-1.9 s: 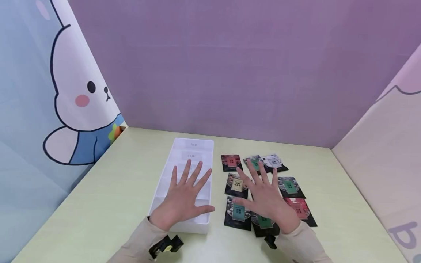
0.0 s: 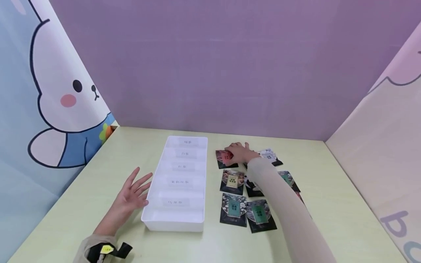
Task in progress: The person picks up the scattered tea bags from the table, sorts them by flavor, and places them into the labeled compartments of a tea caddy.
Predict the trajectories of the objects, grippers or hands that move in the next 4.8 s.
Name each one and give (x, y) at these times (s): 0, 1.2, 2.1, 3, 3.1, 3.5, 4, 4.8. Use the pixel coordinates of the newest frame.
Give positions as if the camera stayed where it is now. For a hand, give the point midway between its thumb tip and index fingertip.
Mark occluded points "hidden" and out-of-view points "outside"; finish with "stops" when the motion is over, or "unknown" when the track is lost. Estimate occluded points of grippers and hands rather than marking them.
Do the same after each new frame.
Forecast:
red and black tea bag: (226, 159) (230, 153) (229, 145) (216, 147) (213, 148) (199, 152) (193, 165) (192, 176)
right hand: (224, 156) (233, 147) (232, 137) (218, 138) (215, 138) (202, 142) (193, 155) (195, 175)

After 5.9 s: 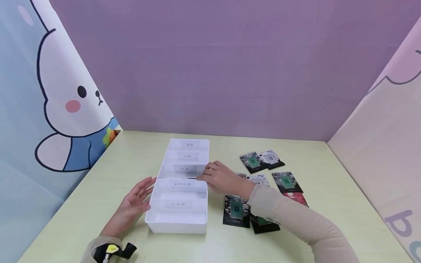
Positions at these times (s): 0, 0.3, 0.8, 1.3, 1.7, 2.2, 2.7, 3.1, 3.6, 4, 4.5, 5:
green and black tea bag: (253, 162) (253, 162) (253, 162) (253, 162) (253, 162) (253, 162) (253, 162) (252, 160) (250, 158) (248, 156) (242, 155) (237, 154)
right hand: (199, 180) (201, 181) (207, 179) (223, 169) (238, 159) (247, 156) (250, 157) (250, 159) (247, 154) (248, 151) (245, 151) (241, 148)

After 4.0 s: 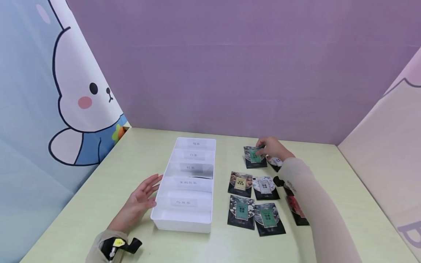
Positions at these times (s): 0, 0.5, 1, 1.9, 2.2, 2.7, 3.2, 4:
green and black tea bag: (255, 157) (250, 156) (244, 155) (231, 144) (225, 138) (210, 133) (204, 141) (203, 148)
right hand: (255, 152) (252, 152) (248, 149) (237, 138) (232, 133) (218, 128) (211, 136) (210, 146)

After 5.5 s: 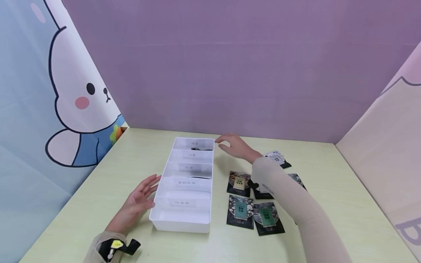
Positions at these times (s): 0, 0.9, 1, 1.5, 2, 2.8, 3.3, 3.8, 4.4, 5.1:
white and black tea bag: (277, 159) (277, 159) (277, 159) (277, 159) (278, 160) (278, 162) (277, 163) (269, 158) (259, 156) (241, 156)
right hand: (216, 144) (252, 147) (255, 148) (270, 150) (274, 155) (276, 157) (276, 156) (273, 150) (266, 147) (248, 148)

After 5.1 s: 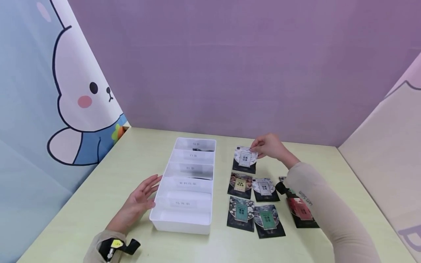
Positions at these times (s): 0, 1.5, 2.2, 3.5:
white and black tea bag: (245, 159) (210, 177) (199, 191) (205, 158)
right hand: (250, 150) (217, 166) (206, 181) (213, 151)

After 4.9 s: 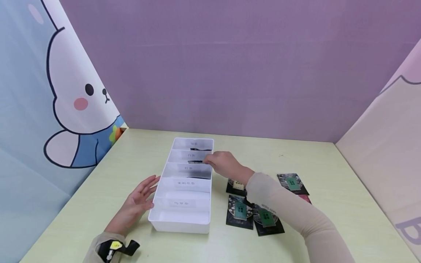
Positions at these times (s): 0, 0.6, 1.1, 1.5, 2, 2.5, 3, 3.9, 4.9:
yellow and black tea bag: (237, 187) (237, 187) (237, 187) (237, 187) (237, 187) (239, 183) (238, 181) (239, 173) (237, 167)
right hand: (204, 163) (206, 166) (206, 166) (211, 165) (229, 172) (239, 180) (237, 179) (237, 165) (240, 160)

